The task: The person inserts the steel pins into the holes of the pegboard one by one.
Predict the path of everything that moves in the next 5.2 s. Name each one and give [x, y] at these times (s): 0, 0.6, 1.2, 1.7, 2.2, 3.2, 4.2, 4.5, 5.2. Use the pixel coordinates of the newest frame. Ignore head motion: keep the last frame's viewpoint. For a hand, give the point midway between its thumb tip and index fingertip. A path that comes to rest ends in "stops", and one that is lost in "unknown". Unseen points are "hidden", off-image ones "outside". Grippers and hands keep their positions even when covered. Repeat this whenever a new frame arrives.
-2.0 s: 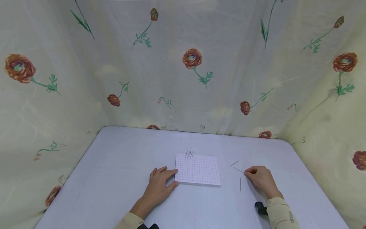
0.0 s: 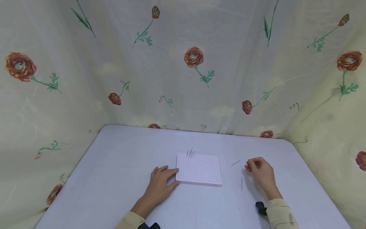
thin steel pin: [245, 168] [235, 164] [219, 153] [206, 152] [199, 152] [195, 152] stops
right hand: [249, 157] [238, 153] [223, 145] [211, 144] [204, 144] [199, 146] [198, 147] [197, 148] [200, 148]

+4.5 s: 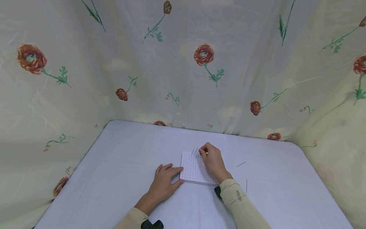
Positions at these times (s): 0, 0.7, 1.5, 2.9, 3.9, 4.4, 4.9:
right hand: [203, 148] [206, 148] [229, 154] [248, 179] [251, 182] [252, 183] [252, 185]

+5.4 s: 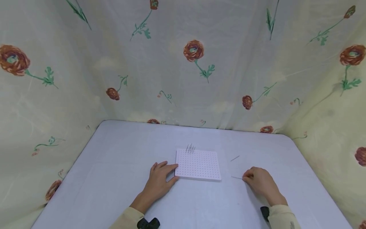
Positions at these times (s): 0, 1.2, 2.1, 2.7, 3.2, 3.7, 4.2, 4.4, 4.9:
thin steel pin: [237, 177] [235, 175] [234, 175] [236, 170] [240, 166] [236, 164] [230, 153] [224, 150] [210, 147]
right hand: [243, 175] [242, 172] [241, 173] [242, 170] [245, 164] [242, 156] [233, 143] [228, 142] [215, 141]

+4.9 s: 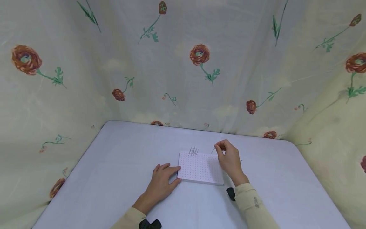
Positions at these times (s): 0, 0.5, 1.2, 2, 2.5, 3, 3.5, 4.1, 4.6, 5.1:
thin steel pin: [213, 150] [202, 149] [199, 151] stops
right hand: [218, 144] [208, 143] [204, 145] [202, 146] [209, 145] [229, 147] [241, 153] [241, 157] stops

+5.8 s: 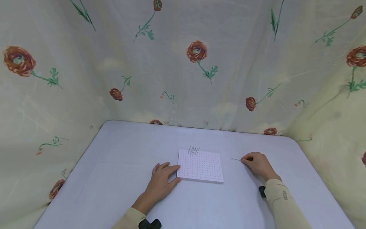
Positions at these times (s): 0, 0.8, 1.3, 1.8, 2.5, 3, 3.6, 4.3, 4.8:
thin steel pin: [236, 159] [236, 157] [237, 150] [231, 147] [216, 143] [202, 145] [199, 149] stops
right hand: [241, 158] [242, 156] [243, 149] [238, 144] [220, 137] [208, 139] [203, 143] [201, 145] [201, 145]

